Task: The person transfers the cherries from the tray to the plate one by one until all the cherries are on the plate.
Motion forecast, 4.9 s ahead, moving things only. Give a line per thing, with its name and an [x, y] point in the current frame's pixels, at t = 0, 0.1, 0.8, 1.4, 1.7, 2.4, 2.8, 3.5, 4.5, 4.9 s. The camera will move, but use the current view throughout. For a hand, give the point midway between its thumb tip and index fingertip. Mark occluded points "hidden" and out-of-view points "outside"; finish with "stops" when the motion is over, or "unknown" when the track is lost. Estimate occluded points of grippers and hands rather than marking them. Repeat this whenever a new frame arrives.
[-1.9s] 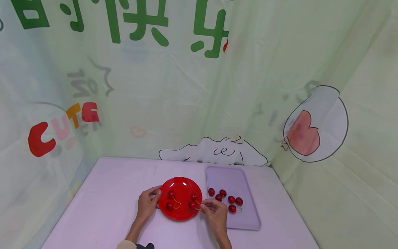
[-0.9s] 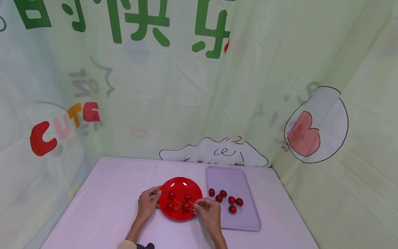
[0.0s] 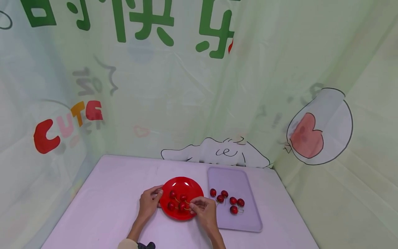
right hand: [200, 201] [199, 202] [197, 202] [197, 203] [197, 204] [197, 204] [201, 202] [214, 199] [232, 199] [237, 200]

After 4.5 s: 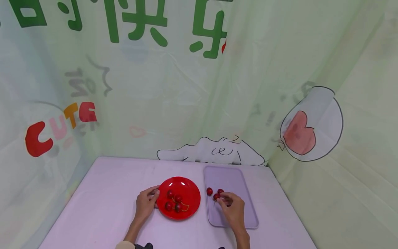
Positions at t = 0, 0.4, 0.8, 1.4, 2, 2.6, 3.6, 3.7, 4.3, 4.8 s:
right hand: [228, 197] [233, 198] [240, 198] [250, 201] [251, 205] [251, 209] [251, 208] [250, 208] [248, 207] [246, 207]

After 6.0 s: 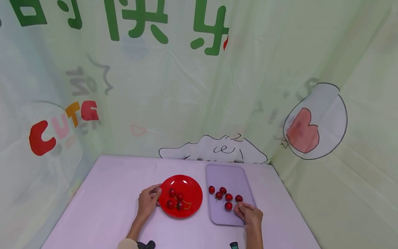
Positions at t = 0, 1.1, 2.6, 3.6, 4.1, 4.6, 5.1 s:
pair of red cherries: [228, 202] [224, 199] [216, 198] [208, 197] [204, 197] [202, 198] [197, 199]
right hand: [246, 202] [242, 199] [234, 198] [227, 196] [224, 196] [221, 196] [216, 197]

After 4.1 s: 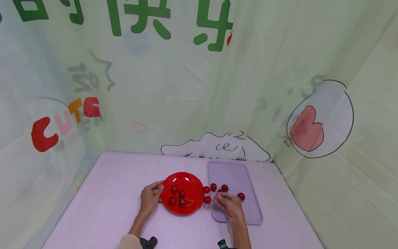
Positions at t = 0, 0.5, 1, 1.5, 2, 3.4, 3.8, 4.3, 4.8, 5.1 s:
pair of red cherries: [206, 195] [204, 196] [199, 196] [197, 198] [194, 199] [191, 200] stops
right hand: [226, 194] [223, 194] [218, 195] [216, 194] [213, 194] [209, 195] [209, 196] [210, 196] [213, 193] [219, 192]

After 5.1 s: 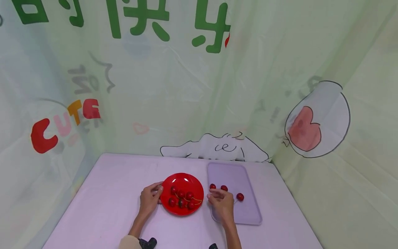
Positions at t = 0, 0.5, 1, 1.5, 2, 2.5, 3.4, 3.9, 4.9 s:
right hand: [218, 192] [226, 192] [228, 195] [228, 198] [225, 197] [224, 195] [230, 195] stops

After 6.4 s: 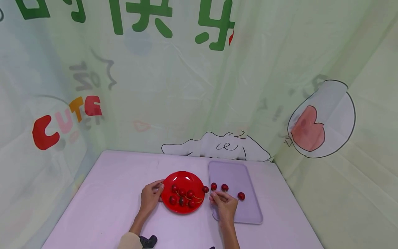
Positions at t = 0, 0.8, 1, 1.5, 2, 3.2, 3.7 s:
single dark red cherry: [205, 190] [201, 190] [201, 191] [201, 190] [199, 190] [195, 190] [194, 190]
right hand: [223, 190] [219, 190] [218, 190] [217, 190] [213, 190] [208, 191] [213, 191]

